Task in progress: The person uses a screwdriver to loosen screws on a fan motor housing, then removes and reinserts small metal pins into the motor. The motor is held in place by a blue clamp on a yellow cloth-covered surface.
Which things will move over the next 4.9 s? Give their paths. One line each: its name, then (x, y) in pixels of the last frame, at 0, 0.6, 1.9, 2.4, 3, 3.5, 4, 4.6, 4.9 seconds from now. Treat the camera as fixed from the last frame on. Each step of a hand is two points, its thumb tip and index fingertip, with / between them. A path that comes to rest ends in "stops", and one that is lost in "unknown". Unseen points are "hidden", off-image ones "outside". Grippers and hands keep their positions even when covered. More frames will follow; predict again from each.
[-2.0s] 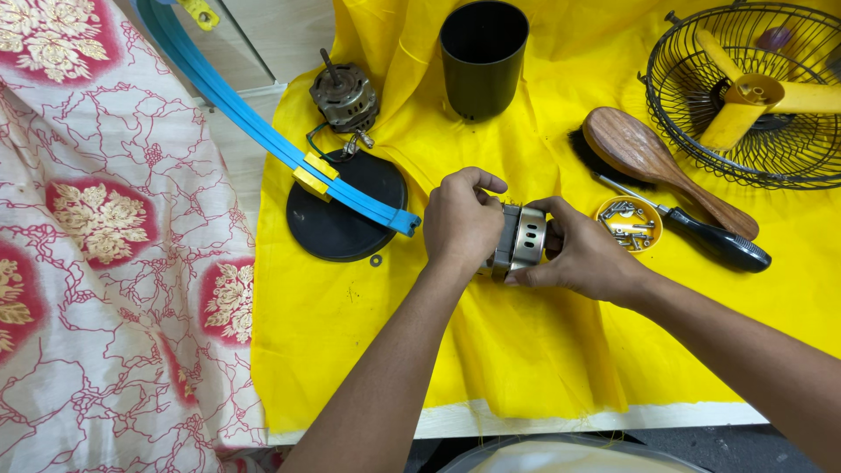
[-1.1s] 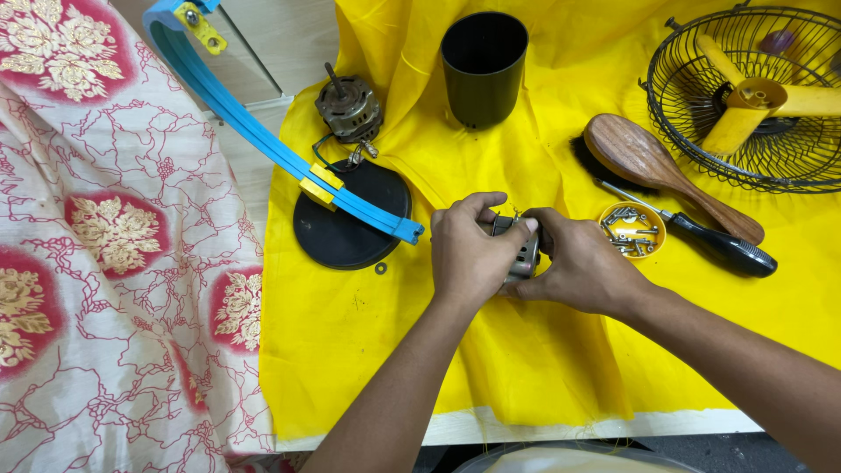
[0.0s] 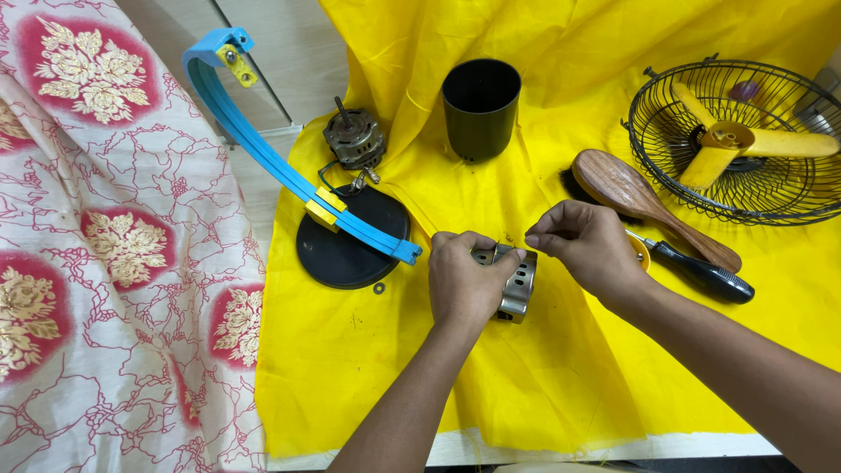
small metal screw: (537, 235) (528, 252) hidden hidden hidden hidden hidden hidden hidden
right hand: (533, 240)/(537, 239) (528, 256)/(531, 250) (523, 258)/(530, 248) (521, 255)/(527, 247) (522, 258)/(527, 250) (525, 257)/(529, 242) (520, 256)/(527, 244) (525, 256)/(530, 255) (521, 255)/(520, 258)

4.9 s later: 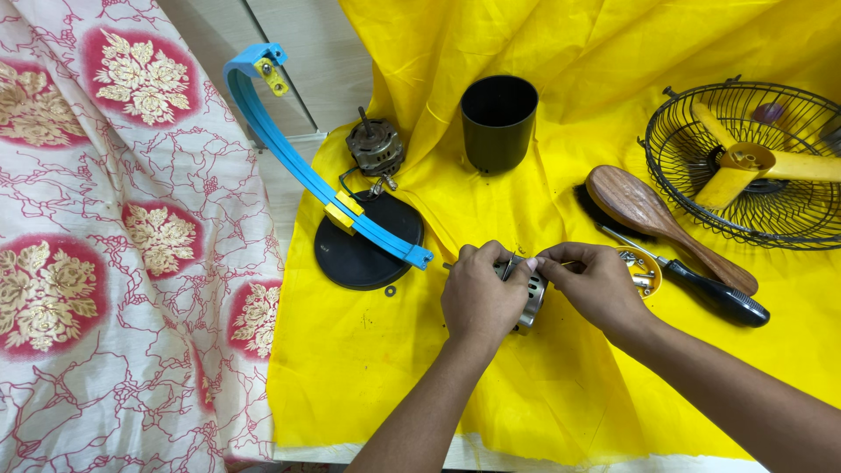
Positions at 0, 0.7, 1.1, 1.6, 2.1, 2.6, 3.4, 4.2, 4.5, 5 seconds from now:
left hand: (534, 263)/(508, 269) (534, 263)/(508, 268) (533, 264)/(507, 269) (534, 265)/(506, 269) (531, 262)/(505, 269) (531, 262)/(506, 268) (531, 263)/(506, 268) (521, 263)/(493, 244) (520, 328)/(465, 272) (520, 296)/(498, 286)
right hand: (540, 262)/(538, 265) (539, 257)/(538, 262) (538, 257)/(534, 266) (538, 247)/(536, 263) (548, 277)/(536, 265) (558, 284)/(543, 268) (561, 284)/(536, 253) (544, 329)/(549, 241) (527, 338)/(549, 245) (540, 312)/(540, 273)

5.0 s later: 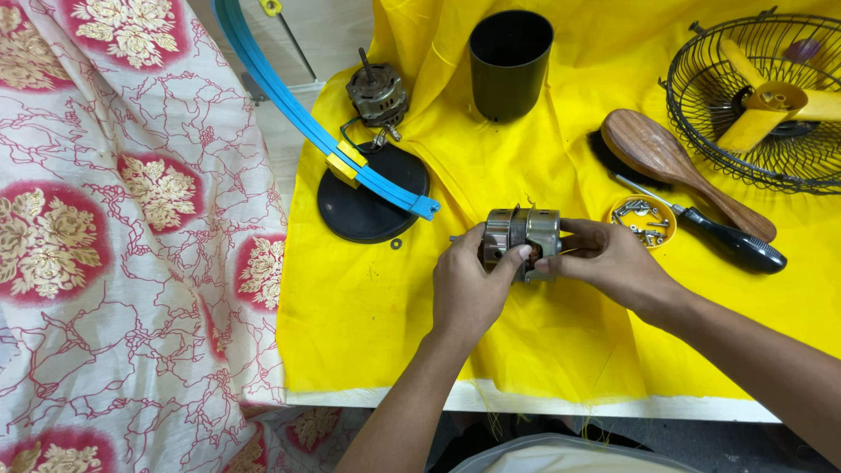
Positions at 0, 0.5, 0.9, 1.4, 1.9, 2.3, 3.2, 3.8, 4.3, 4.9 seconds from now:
small metal screw: hidden hidden hidden hidden hidden hidden (545, 203) (533, 184) (526, 186) (532, 189)
left hand: (525, 252)/(502, 243) (524, 229)/(496, 215) (507, 218)/(482, 212) (499, 217)/(479, 209) (500, 220)/(480, 207) (496, 218)/(476, 204) (540, 195)/(524, 209) (522, 167)/(514, 203) (512, 158)/(516, 211) (521, 173)/(524, 202)
right hand: (545, 268)/(547, 231) (558, 233)/(555, 250) (651, 222)/(654, 211) (654, 233)/(647, 225) (645, 215)/(646, 202) (641, 224)/(643, 210) (556, 209)/(548, 201) (547, 192)/(543, 182) (547, 194)/(547, 183) (553, 195)/(552, 187)

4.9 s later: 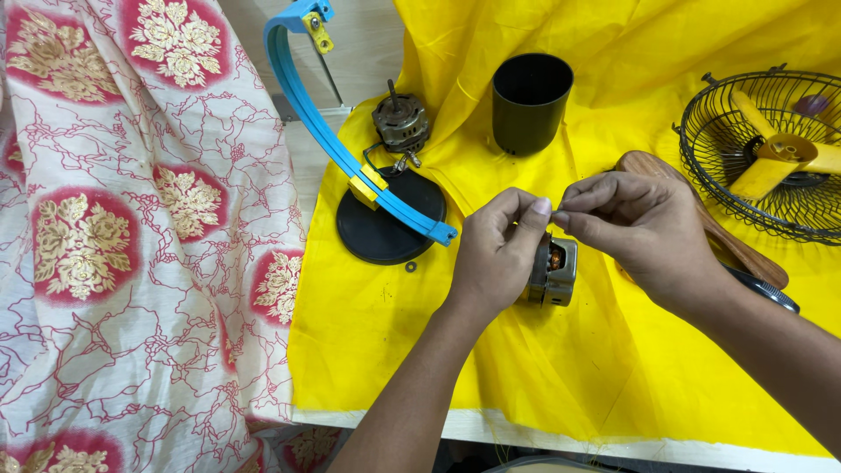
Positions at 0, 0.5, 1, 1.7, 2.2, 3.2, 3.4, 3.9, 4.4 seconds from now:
small metal screw: (553, 214) (557, 216) (553, 221) (555, 223) (555, 222) (556, 225) (566, 217) (572, 214) (576, 219)
left hand: (545, 198)/(546, 226) (551, 197)/(542, 240) (545, 190)/(534, 241) (550, 193)/(536, 235) (546, 197)/(536, 253) (546, 197)/(546, 260) (562, 205)/(554, 226) (563, 211)/(557, 223) (565, 193)/(552, 255)
right hand: (573, 221)/(573, 213) (574, 226)/(574, 216) (577, 228)/(576, 217) (575, 233)/(577, 224) (575, 230)/(577, 221) (580, 227)/(576, 218) (583, 220)/(581, 215) (585, 219)/(586, 213) (602, 228)/(601, 223)

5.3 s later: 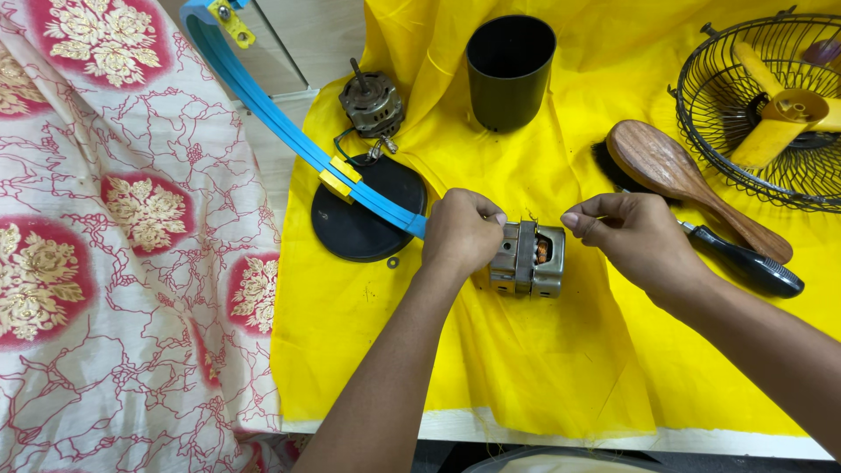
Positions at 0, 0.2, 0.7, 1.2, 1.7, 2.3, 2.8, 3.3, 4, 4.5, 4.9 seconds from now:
silver fan motor: (527, 259) (531, 259) (528, 263) (530, 262) (533, 262) (533, 268) (537, 265) (547, 270) stops
small metal screw: (578, 218) (560, 226) (548, 229) (549, 227) (550, 227) hidden hidden hidden hidden hidden hidden
left hand: (502, 222)/(499, 222) (506, 219)/(500, 219) (515, 225)/(513, 220) (507, 221)/(503, 224) (517, 221)/(523, 210) (553, 235)/(525, 218) (547, 232)/(535, 230) (557, 230)/(547, 229) (558, 237)/(552, 236) stops
right hand: (569, 223)/(571, 226) (560, 225)/(559, 230) (556, 228)/(552, 233) (557, 223)/(553, 232) (560, 225)/(554, 232) (559, 219)/(553, 221) (559, 226)/(569, 236) (562, 224)/(567, 240) (567, 232)/(569, 236) (572, 235)/(568, 223) (567, 233)/(568, 239)

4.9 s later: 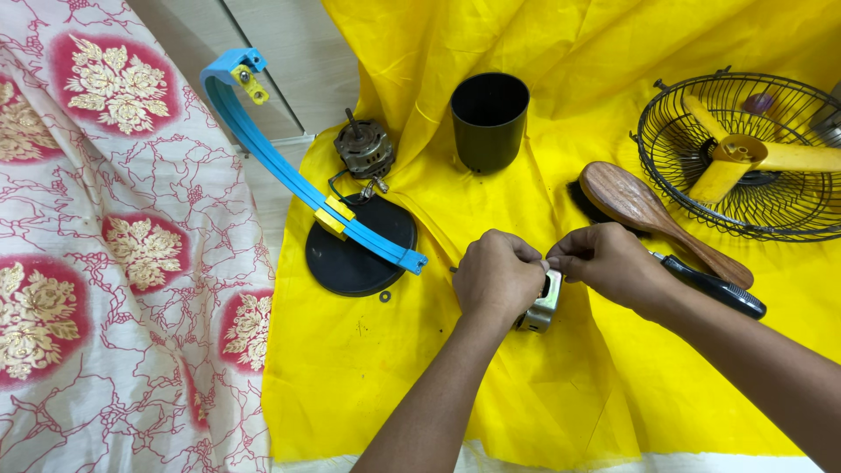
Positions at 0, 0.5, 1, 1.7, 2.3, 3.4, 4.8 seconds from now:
right hand: (552, 264)/(552, 269) (555, 262)/(550, 268) (552, 258)/(546, 265) stops

